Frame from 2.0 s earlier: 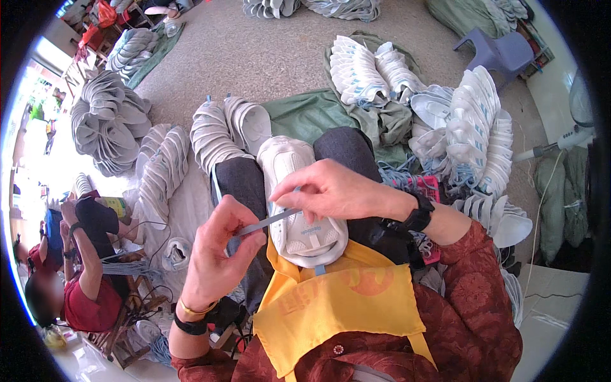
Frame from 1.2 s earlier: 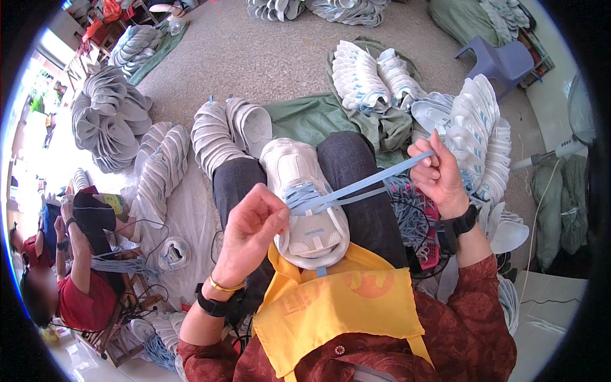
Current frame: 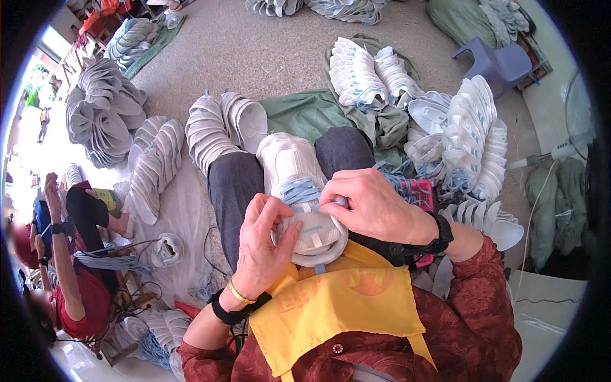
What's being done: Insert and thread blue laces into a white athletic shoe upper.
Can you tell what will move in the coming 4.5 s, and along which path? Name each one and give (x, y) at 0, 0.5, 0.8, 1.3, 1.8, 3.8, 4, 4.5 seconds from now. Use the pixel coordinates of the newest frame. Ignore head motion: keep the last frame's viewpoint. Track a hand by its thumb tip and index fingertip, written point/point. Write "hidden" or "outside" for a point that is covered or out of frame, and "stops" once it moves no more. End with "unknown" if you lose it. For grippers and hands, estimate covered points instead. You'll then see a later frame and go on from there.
left hand: (294, 225)/(287, 216) (296, 224)/(290, 215) (296, 224)/(290, 214) (295, 223)/(292, 213) (294, 214)/(291, 211) (245, 240)/(241, 239) (207, 245)/(202, 245) (128, 252)/(124, 251)
right hand: (327, 207)/(333, 204) (322, 203)/(328, 201) (314, 210)/(318, 208) (323, 209)/(325, 203) (319, 208)/(321, 202) (368, 195)/(368, 191) (399, 181)/(400, 175) (460, 156)/(454, 150)

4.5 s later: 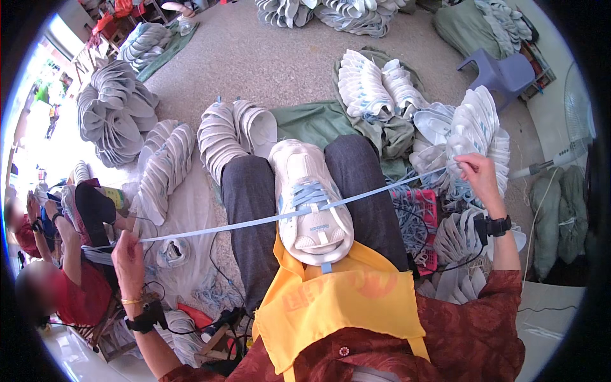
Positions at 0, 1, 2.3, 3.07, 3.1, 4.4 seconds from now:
left hand: (136, 246)/(132, 244) (109, 190)/(108, 189) (271, 217)/(265, 217) (279, 213)/(273, 213) (279, 213)/(273, 213) (284, 212)/(278, 212)
right hand: (462, 164)/(457, 158) (419, 136)/(423, 147) (334, 200)/(330, 195) (337, 198)/(341, 195) (337, 198)/(341, 194) (339, 214)/(338, 198)

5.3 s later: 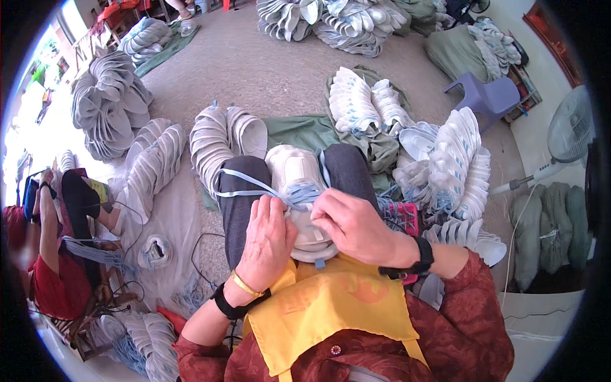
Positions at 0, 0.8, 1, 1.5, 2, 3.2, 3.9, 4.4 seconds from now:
light blue shoelace: (300, 195) (296, 198) (316, 208) (313, 205) (306, 204) (308, 203) (304, 203) (303, 206)
left hand: (284, 220)/(284, 209) (278, 219)/(276, 206) (303, 208)/(300, 196) (299, 210)/(295, 212) (205, 224)/(197, 216) (293, 203)/(286, 213) (286, 229)/(278, 226) (288, 227)/(279, 227)
right hand: (322, 219)/(321, 212) (313, 216)/(317, 215) (377, 218)/(380, 220) (379, 186)/(377, 201) (408, 184)/(401, 181) (353, 234)/(354, 233) (325, 205)/(329, 200) (326, 210)/(320, 203)

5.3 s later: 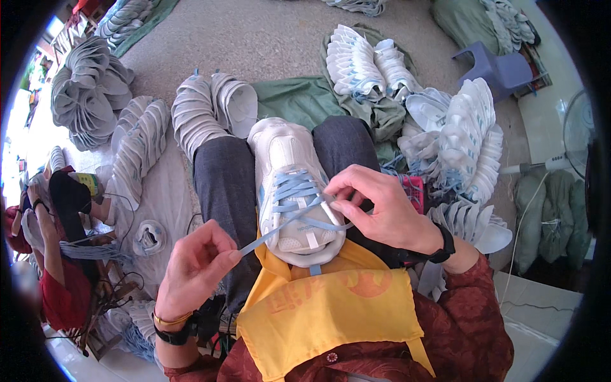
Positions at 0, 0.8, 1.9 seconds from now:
left hand: (241, 253)/(232, 255) (251, 245)/(240, 246) (172, 255)/(166, 257)
right hand: (337, 204)/(334, 194) (353, 213)/(353, 210) (448, 176)/(446, 170)

